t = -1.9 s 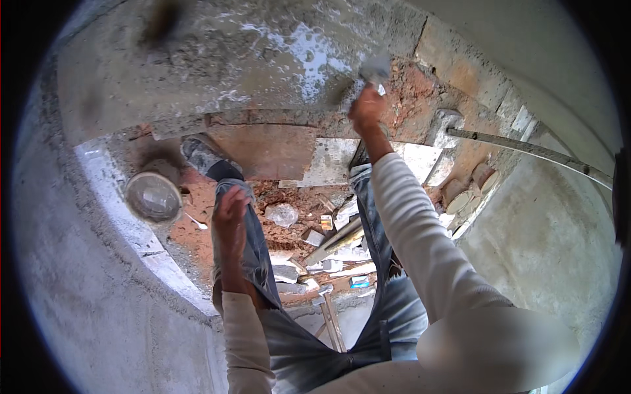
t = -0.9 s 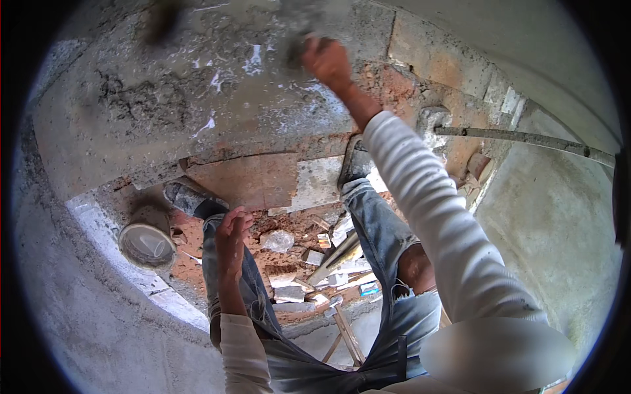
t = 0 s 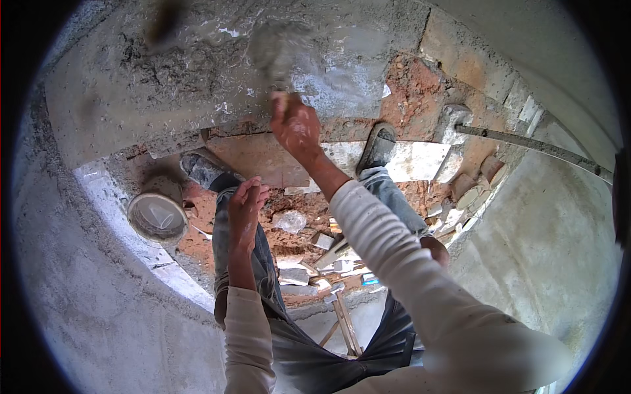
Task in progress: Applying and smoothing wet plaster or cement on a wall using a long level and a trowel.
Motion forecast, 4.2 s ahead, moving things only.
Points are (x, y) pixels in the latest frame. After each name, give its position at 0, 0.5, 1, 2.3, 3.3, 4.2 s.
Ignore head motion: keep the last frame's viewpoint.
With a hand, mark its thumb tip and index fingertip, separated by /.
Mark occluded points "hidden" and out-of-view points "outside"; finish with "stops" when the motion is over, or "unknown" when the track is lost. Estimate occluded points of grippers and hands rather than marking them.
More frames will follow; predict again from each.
steel trowel with wooden handle: (281, 71) (350, 36) (384, 155) (370, 77) (340, 2) (274, 40)
left hand: (256, 181)/(259, 178) (251, 181)/(251, 176) (238, 63)/(231, 58) (168, 209)/(162, 203) (260, 203)/(264, 199) (252, 192)/(260, 192)
right hand: (288, 98)/(292, 101) (353, 56)/(354, 69) (383, 186)/(381, 201) (374, 107)/(369, 119) (335, 21)/(341, 33) (278, 59)/(295, 70)

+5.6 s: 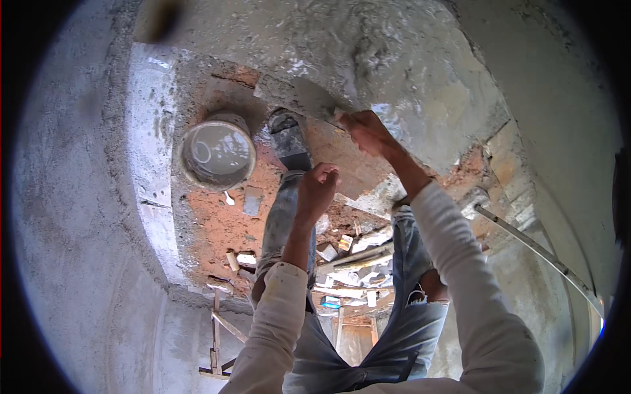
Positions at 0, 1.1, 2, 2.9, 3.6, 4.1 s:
steel trowel with wooden handle: (323, 107) (178, 42) (330, 36) (350, 110) (277, 70) (333, 23)
left hand: (334, 170)/(336, 167) (323, 157)/(326, 153) (317, 170)/(319, 169) (338, 185)/(336, 181) (340, 179)/(339, 175) (333, 169)/(334, 166)
right hand: (342, 104)/(348, 121) (186, 38)/(199, 54) (334, 50)/(319, 69) (359, 127)/(355, 141) (293, 73)/(310, 77) (318, 37)/(310, 56)

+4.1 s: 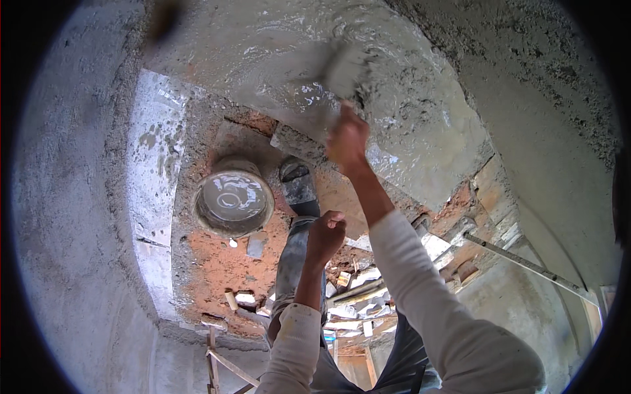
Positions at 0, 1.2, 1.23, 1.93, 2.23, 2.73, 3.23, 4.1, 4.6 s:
steel trowel with wooden handle: (345, 84) (334, 48) (340, 44) (395, 130) (404, 156) (423, 152) (438, 188) (398, 172) (447, 155)
right hand: (332, 97)/(323, 115) (341, 58)/(334, 70) (346, 46)/(338, 57) (388, 137)/(378, 150) (401, 169)/(391, 181) (421, 164)/(420, 167) (432, 193)/(432, 199) (424, 184)/(426, 181) (449, 181)/(450, 175)

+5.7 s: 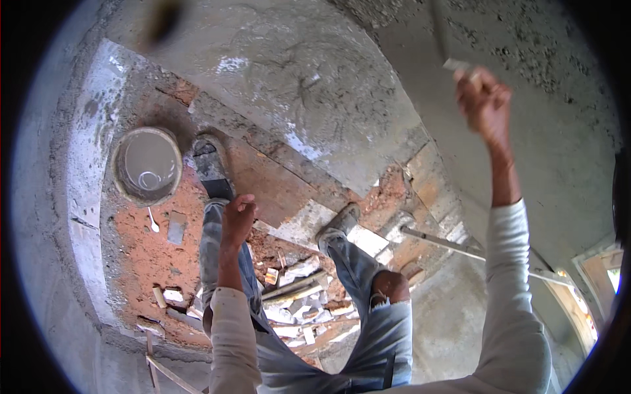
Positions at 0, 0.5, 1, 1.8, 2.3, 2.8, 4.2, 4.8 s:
steel trowel with wooden handle: (446, 49) (358, 113) (401, 198) (345, 145) (357, 126) (328, 104) (377, 174) (419, 131)
left hand: (254, 201)/(254, 195) (252, 194)/(253, 187) (257, 312)/(262, 312) (290, 317)/(249, 314) (298, 317)/(270, 313) (289, 319)/(261, 315) (277, 312)/(252, 310) (294, 305)/(271, 308)
right hand: (457, 77)/(449, 82) (361, 121)/(367, 121) (420, 224)/(425, 206) (359, 160)/(364, 158) (367, 148)/(372, 144) (333, 114)/(340, 111) (370, 184)/(374, 184) (423, 166)/(430, 163)

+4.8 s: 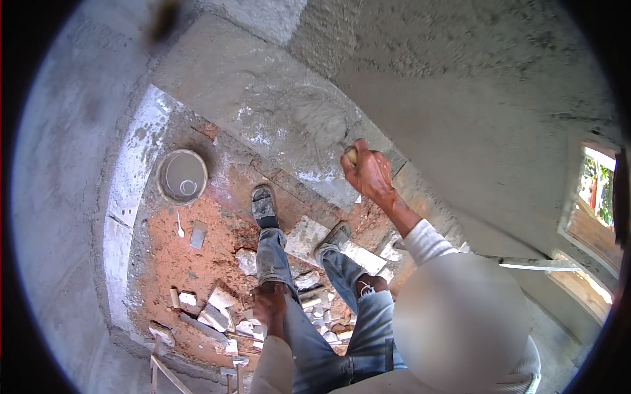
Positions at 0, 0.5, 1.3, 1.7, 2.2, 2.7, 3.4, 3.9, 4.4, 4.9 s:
steel trowel with wooden handle: (340, 136) (409, 43) (340, 128) (272, 183) (383, 118) (297, 126) (277, 218) (427, 135) (328, 130) (326, 127)
left hand: (277, 287)/(259, 291) (281, 287)/(263, 291) (263, 287)/(245, 289) (280, 287)/(261, 291) (278, 290)/(262, 296) (259, 287)/(242, 289) (304, 292)/(283, 295) (303, 289)/(281, 292) (281, 287)/(269, 288) (292, 287)/(278, 290)
right hand: (347, 157)/(354, 156) (415, 75)/(411, 80) (337, 142)/(345, 145) (311, 194)/(318, 190) (402, 146)/(402, 149) (298, 139)/(304, 136) (326, 222)/(327, 212) (450, 162)/(448, 166) (328, 134)/(335, 136) (349, 146)/(356, 140)

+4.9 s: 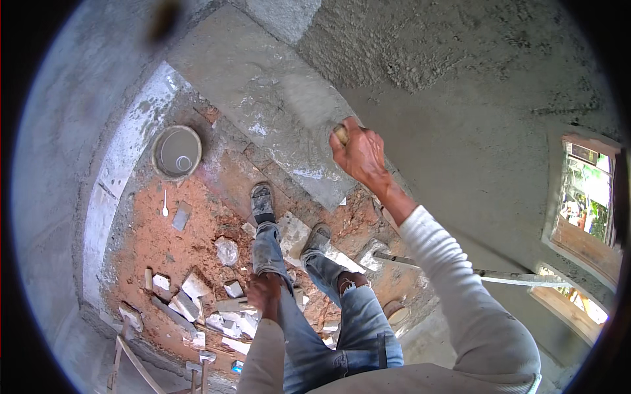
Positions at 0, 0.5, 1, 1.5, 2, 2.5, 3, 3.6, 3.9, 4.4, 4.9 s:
steel trowel with wooden handle: (323, 113) (330, 54) (340, 143) (307, 123) (238, 155) (290, 135) (285, 106) (328, 192) (543, 50) (345, 167) (353, 121)
left hand: (269, 276)/(254, 278) (271, 274)/(256, 273) (256, 269)/(247, 274) (250, 273)/(241, 276) (263, 279)/(252, 285) (254, 277)/(244, 282) (249, 272)/(240, 276) (265, 268)/(256, 275) (259, 268)/(257, 275) (243, 273)/(232, 276) (260, 271)/(248, 273)
right hand: (342, 132)/(349, 129) (385, 72)/(374, 73) (343, 159)/(348, 159) (308, 134)/(314, 137) (271, 144)/(273, 144) (297, 153)/(300, 151) (291, 123)/(298, 122) (383, 191)/(377, 189) (538, 80)/(530, 82) (348, 175)/(354, 175) (355, 143)/(362, 142)

